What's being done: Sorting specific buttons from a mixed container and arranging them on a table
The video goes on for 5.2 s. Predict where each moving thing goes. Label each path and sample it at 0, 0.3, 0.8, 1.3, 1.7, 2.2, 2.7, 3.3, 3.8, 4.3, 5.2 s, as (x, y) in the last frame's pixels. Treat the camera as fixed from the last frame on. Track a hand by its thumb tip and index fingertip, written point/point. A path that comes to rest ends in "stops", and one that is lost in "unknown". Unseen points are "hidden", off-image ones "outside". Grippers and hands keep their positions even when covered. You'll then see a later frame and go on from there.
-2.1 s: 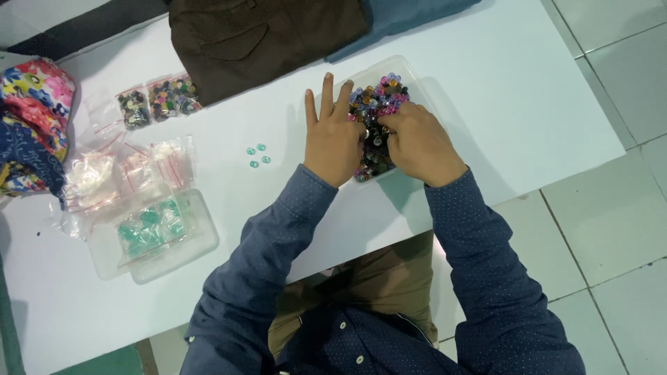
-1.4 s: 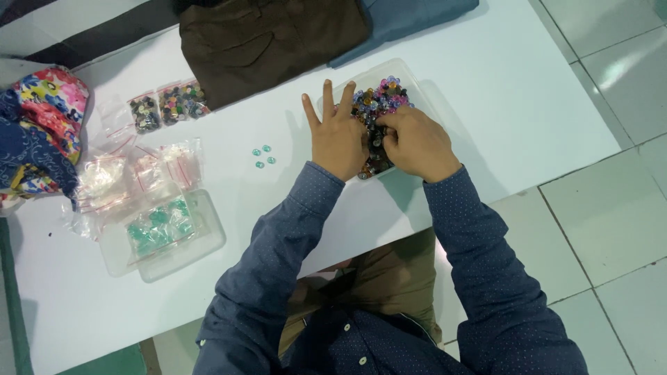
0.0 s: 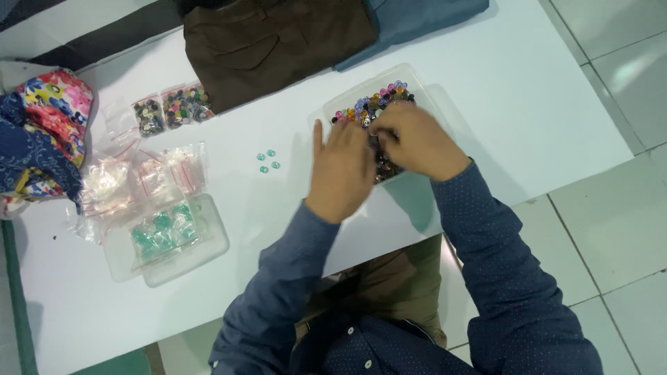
left hand: (370, 153)/(364, 139) (342, 145)/(341, 143) (338, 127)/(341, 125) (328, 128)/(331, 124) (342, 122)/(341, 121) (377, 138)/(376, 138) (366, 155)/(366, 149) (357, 135)/(355, 131) (356, 133)/(355, 130) (350, 128)/(352, 124) (330, 145)/(328, 139)
right hand: (378, 136)/(371, 134) (375, 142)/(361, 140) (370, 137)/(346, 125) (371, 135)/(348, 123) (372, 119)/(363, 111) (413, 148)/(403, 145) (412, 149)/(394, 142) (364, 112)/(372, 112) (369, 117)/(363, 113) (366, 114)/(366, 113) (348, 126)/(344, 118)

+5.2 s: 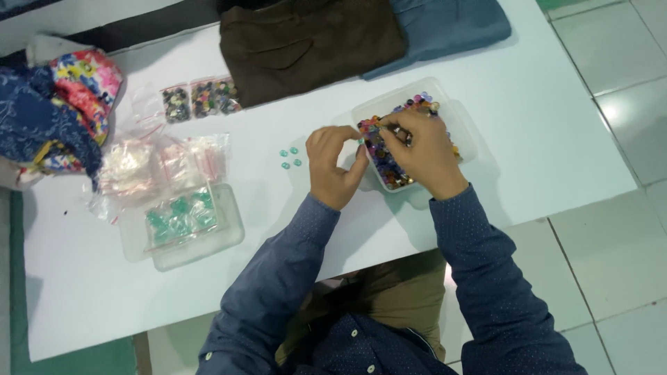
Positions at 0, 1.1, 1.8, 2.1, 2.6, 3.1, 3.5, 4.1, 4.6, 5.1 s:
teal button: (361, 143) (286, 178) stops
teal button: (382, 127) (298, 174) stops
left hand: (362, 145)/(362, 139) (285, 183)/(284, 177) (294, 186)/(288, 186) (325, 187)/(325, 175) (411, 186)/(401, 181) (387, 150)/(399, 133) (388, 141)/(399, 136) (427, 170)/(439, 145) (395, 133)/(405, 127) (379, 150)/(385, 145)
right hand: (382, 129)/(378, 121) (293, 175)/(292, 173) (311, 190)/(309, 176) (344, 226)/(336, 213) (414, 203)/(430, 181) (412, 195)/(421, 152) (402, 207)/(418, 166) (474, 161)/(470, 118) (469, 159)/(460, 124) (448, 157)/(437, 129)

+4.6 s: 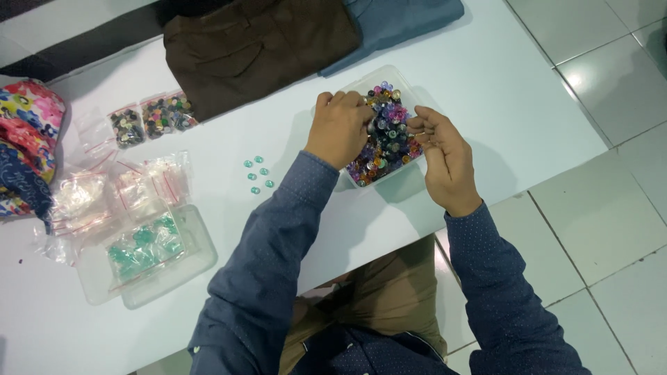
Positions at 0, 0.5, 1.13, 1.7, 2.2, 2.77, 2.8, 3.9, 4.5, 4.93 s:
left hand: (358, 129)/(368, 120) (344, 148)/(350, 142) (340, 140)/(348, 134) (341, 137)/(352, 135) (336, 134)/(347, 131) (332, 136)/(344, 137) (331, 136)/(344, 138) (335, 136)/(347, 132) (383, 153)/(379, 117) (354, 125)/(353, 107)
right hand: (433, 145)/(418, 111) (412, 146)/(396, 118) (397, 145)/(375, 120) (383, 161)/(357, 147) (386, 158)/(374, 149) (380, 140)/(367, 126) (382, 139)/(368, 123) (370, 165)/(374, 143) (398, 96)/(393, 91) (396, 93)/(390, 94)

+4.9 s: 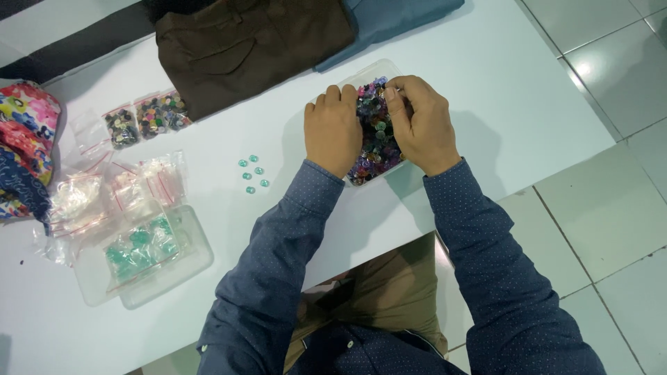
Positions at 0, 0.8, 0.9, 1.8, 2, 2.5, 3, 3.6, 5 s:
left hand: (351, 120)/(350, 101) (344, 132)/(355, 120) (345, 132)/(359, 108) (357, 125)/(359, 119) (346, 115)/(349, 108) (325, 113)/(333, 107) (314, 117)/(320, 112) (341, 116)/(345, 110) (313, 118)/(326, 111)
right hand: (392, 86)/(386, 88) (392, 113)/(375, 85) (393, 116)/(379, 81) (391, 112)/(373, 94) (387, 112)/(375, 98) (367, 117)/(349, 108) (369, 127)/(361, 120) (373, 111)/(362, 99) (349, 128)/(341, 117)

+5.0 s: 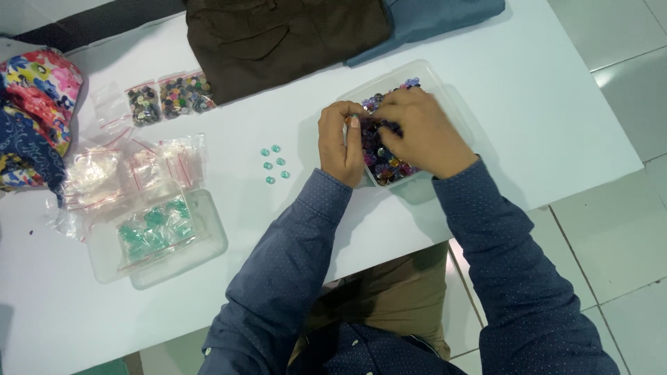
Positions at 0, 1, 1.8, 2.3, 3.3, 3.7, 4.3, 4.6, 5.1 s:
left hand: (351, 118)/(364, 112) (343, 117)/(353, 110) (353, 114)/(363, 109) (360, 129)/(364, 124) (368, 134)/(374, 129) (363, 124)/(368, 123) (364, 128)/(373, 124) (366, 128)/(374, 123) (379, 128)/(387, 125)
right hand: (380, 131)/(373, 119) (371, 128)/(365, 125) (391, 134)/(391, 127) (417, 126)/(418, 123) (406, 129)/(392, 121) (412, 117)/(398, 99) (386, 138)/(383, 130) (409, 117)/(405, 110) (418, 127)/(406, 128)

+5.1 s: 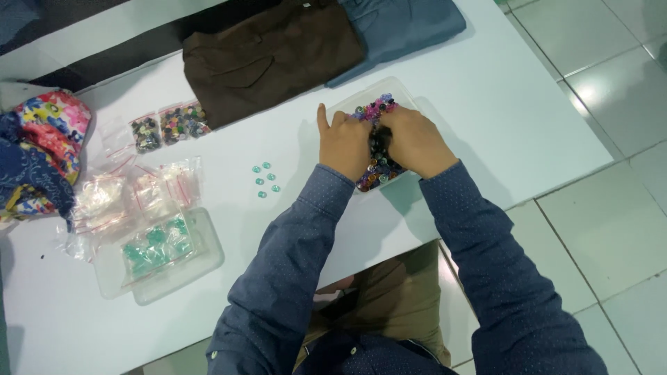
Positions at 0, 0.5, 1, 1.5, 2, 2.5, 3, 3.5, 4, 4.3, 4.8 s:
teal button: hidden (344, 145) (274, 200) (270, 204) hidden hidden hidden hidden (259, 212) stops
small clear zip bag: hidden hidden hidden hidden hidden (149, 196) (158, 191) (270, 223) (260, 270) (255, 278) (259, 262)
left hand: (359, 138)/(367, 135) (332, 157)/(336, 149) (262, 211)/(263, 205) (260, 212)/(258, 205) (192, 219)/(193, 216) (237, 245)/(238, 241) (230, 232)/(221, 214) (245, 229)/(250, 222) (258, 278)/(258, 275) (256, 275)/(255, 274) (265, 263)/(265, 266)
right hand: (394, 135)/(384, 136) (346, 147)/(338, 139) (278, 204)/(271, 196) (272, 206)/(271, 196) (186, 192)/(184, 182) (166, 194)/(166, 191) (175, 185)/(175, 185) (282, 213)/(282, 201) (253, 264)/(256, 259) (252, 269)/(245, 266) (259, 263)/(253, 261)

